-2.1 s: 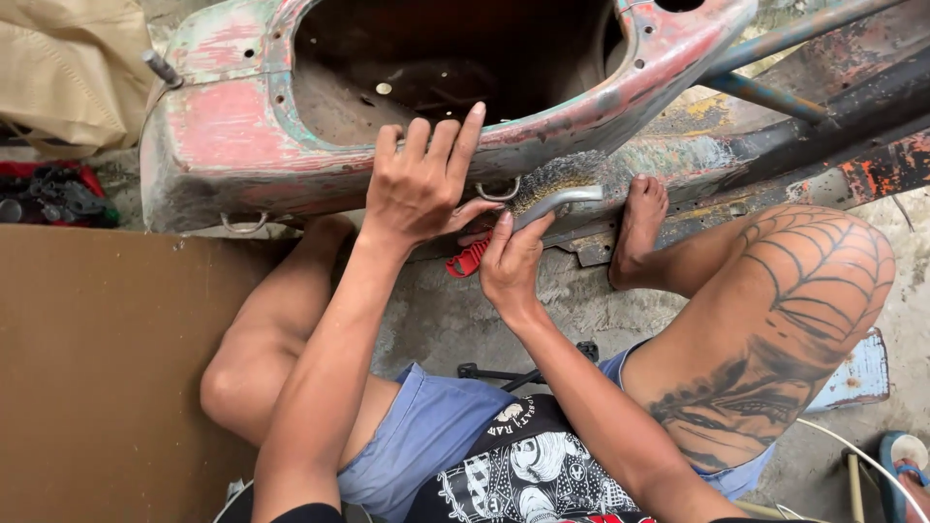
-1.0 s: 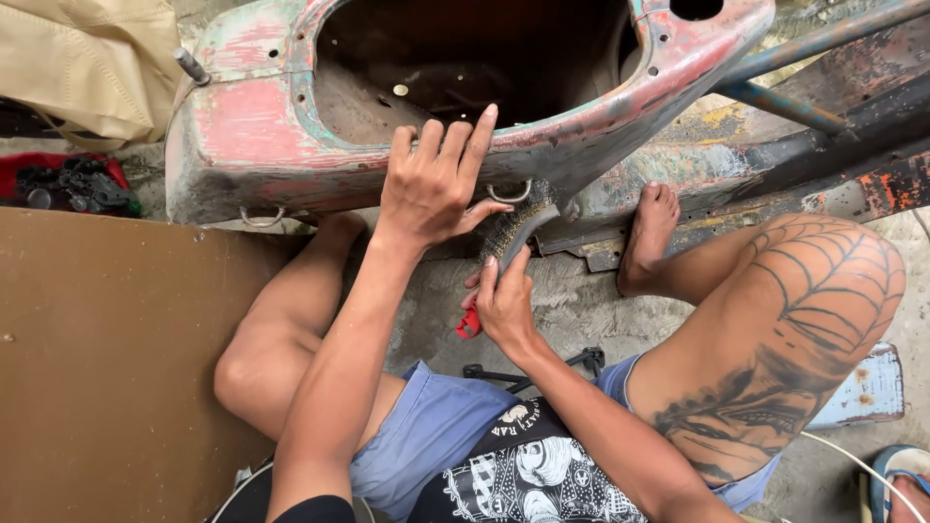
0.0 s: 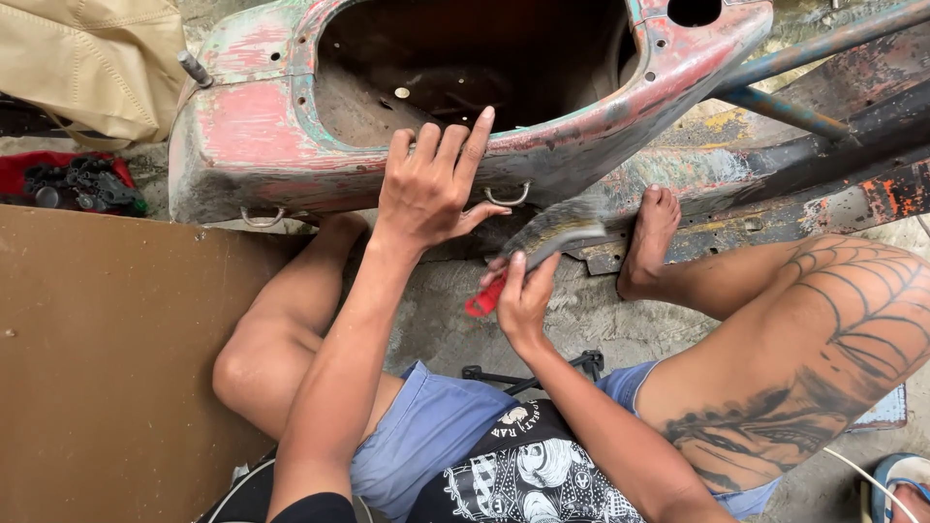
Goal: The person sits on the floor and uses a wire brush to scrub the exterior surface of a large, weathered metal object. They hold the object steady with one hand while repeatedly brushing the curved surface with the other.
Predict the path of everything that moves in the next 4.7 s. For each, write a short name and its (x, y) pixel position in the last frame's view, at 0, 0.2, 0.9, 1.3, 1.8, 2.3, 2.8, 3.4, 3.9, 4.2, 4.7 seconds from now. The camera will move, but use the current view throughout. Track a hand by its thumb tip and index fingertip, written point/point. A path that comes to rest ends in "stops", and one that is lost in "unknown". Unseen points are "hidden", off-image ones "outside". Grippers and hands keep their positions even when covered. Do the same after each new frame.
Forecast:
wire brush with red handle: (533, 254) (558, 232) (473, 286) (553, 237) (514, 229) (526, 262) (500, 240) (544, 226) (508, 275) (541, 224) (497, 310)
left hand: (506, 206)/(495, 110) (506, 202)/(496, 110) (514, 198)/(494, 110) (505, 205)/(493, 117) (519, 203)/(487, 111) (522, 211)/(487, 112) (521, 210)/(488, 111) (494, 207)/(495, 112) (498, 212)/(497, 116) (495, 210)/(497, 114) (523, 218)/(502, 119)
right hand: (520, 257)/(524, 245) (539, 227)/(553, 209) (464, 294)/(469, 286) (539, 233)/(543, 229) (492, 225)/(506, 221) (510, 263)/(517, 261) (480, 243)/(494, 237) (525, 220)/(539, 211) (495, 282)/(500, 269) (523, 218)/(537, 209) (500, 319)/(496, 311)

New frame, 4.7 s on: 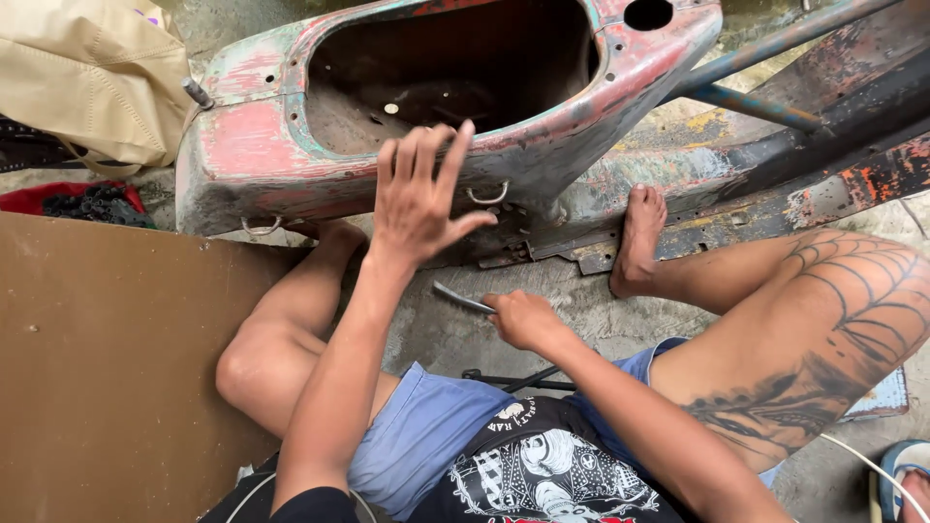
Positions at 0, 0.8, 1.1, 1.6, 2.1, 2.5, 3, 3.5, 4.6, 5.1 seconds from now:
wire brush with red handle: (490, 309) (551, 245) (556, 248) (559, 256) (586, 228) (573, 218) (567, 213) (549, 216) (689, 166) (555, 191)
left hand: (501, 214)/(472, 122) (523, 286)/(504, 245) (533, 282)/(522, 282) (548, 292)/(544, 284) (511, 246)/(504, 236) (510, 232)/(511, 233) (499, 224)/(498, 226) (492, 221)/(493, 232) (479, 240)/(424, 126) (484, 244)/(426, 128)
right hand: (493, 318)/(488, 311) (595, 206)/(610, 164) (603, 193)/(600, 169) (553, 209)/(552, 209) (675, 179)/(650, 204) (566, 198)/(584, 173) (588, 189)/(595, 178) (641, 167)/(612, 206) (809, 148)/(798, 186) (656, 127)/(635, 166)

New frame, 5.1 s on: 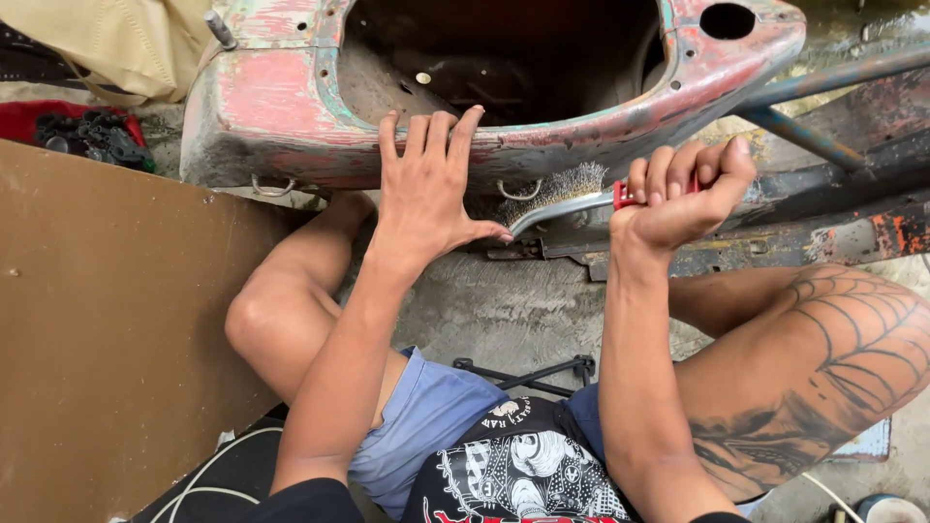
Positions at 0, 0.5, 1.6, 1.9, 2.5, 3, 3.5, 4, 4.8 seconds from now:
wire brush with red handle: (604, 196) (836, 190) (547, 276) (535, 276) (516, 266) (549, 268) (568, 225) (525, 236) (515, 256)
left hand: (512, 238)/(472, 105) (547, 226)/(497, 141) (525, 241)/(523, 275) (534, 251)/(518, 283) (527, 259)/(512, 283) (508, 197)/(494, 146) (504, 213)/(500, 108) (516, 201)/(498, 100) (513, 202)/(499, 101)
right hand: (734, 144)/(698, 183) outside (554, 314)/(558, 292) (529, 290)/(582, 248) (513, 294)/(517, 274) (545, 275)/(543, 250) (555, 230)/(571, 205) (512, 234)/(519, 223) (501, 258)/(502, 253)

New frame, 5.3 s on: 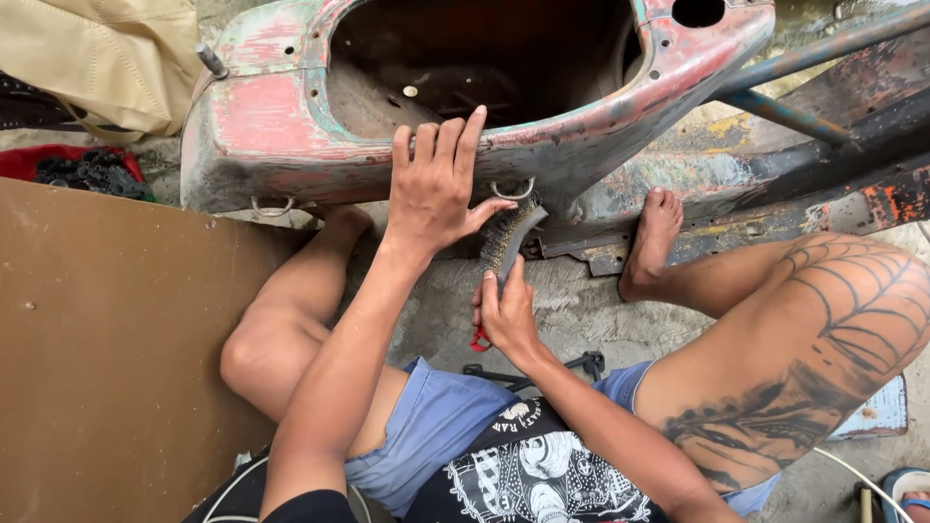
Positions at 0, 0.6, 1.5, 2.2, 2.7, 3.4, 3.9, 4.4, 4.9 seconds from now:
wire brush with red handle: (503, 272) (518, 264) (513, 263) (518, 251) (527, 247) (623, 235) (664, 204) (614, 207) (611, 209)
left hand: (507, 203)/(481, 109) (505, 207)/(482, 111) (507, 206)/(481, 111) (508, 207)/(482, 109) (507, 207)/(482, 110) (496, 211)/(441, 110) (475, 188)/(420, 131) (436, 134)/(416, 144) (429, 125)/(420, 149)
right hand: (495, 274)/(495, 264) (506, 265)/(504, 266) (501, 260)/(500, 259) (502, 250)/(505, 240) (512, 243)/(513, 239) (598, 235)/(598, 224) (632, 227)/(621, 185) (591, 215)/(583, 180) (588, 223)/(585, 200)

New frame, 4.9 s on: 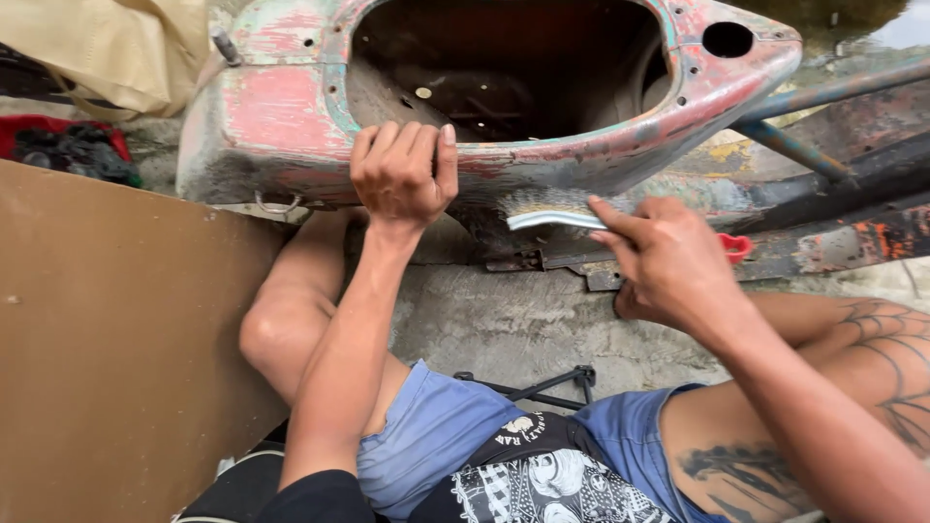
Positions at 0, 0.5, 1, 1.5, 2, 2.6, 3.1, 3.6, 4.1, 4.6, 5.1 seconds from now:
wire brush with red handle: (625, 228) (627, 224) (626, 224) (629, 232) (609, 222) (610, 222) (633, 226) (635, 228) (627, 224) (616, 230) (646, 240)
right hand: (600, 241)/(599, 217) (596, 235)/(592, 207) (601, 233)/(600, 197) (607, 238)/(609, 211) (588, 235)/(583, 213) (587, 228)/(580, 208) (602, 231)/(599, 209) (603, 234)/(599, 198) (597, 234)/(592, 210) (596, 235)/(591, 214) (618, 249)/(619, 212)

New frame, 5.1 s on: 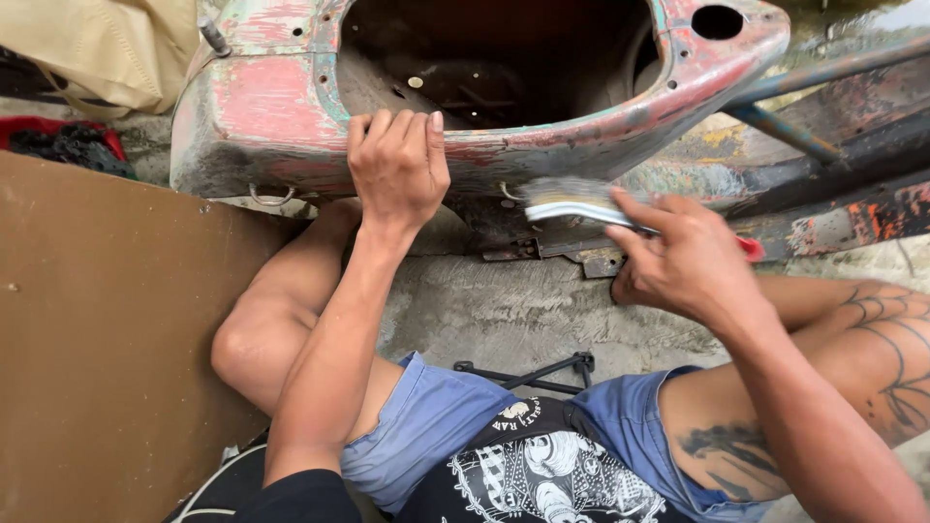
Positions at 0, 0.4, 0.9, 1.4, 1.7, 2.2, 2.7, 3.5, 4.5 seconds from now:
wire brush with red handle: (639, 222) (613, 208) (603, 211) (685, 219) (606, 218) (581, 205) (641, 205) (572, 194) (592, 202)
right hand: (612, 232)/(613, 195) (592, 221)/(583, 198) (583, 220)/(574, 196) (657, 216)/(653, 196) (582, 229)/(571, 197) (552, 208)/(551, 183) (650, 212)/(641, 195) (537, 209)/(539, 184) (575, 208)/(563, 179)

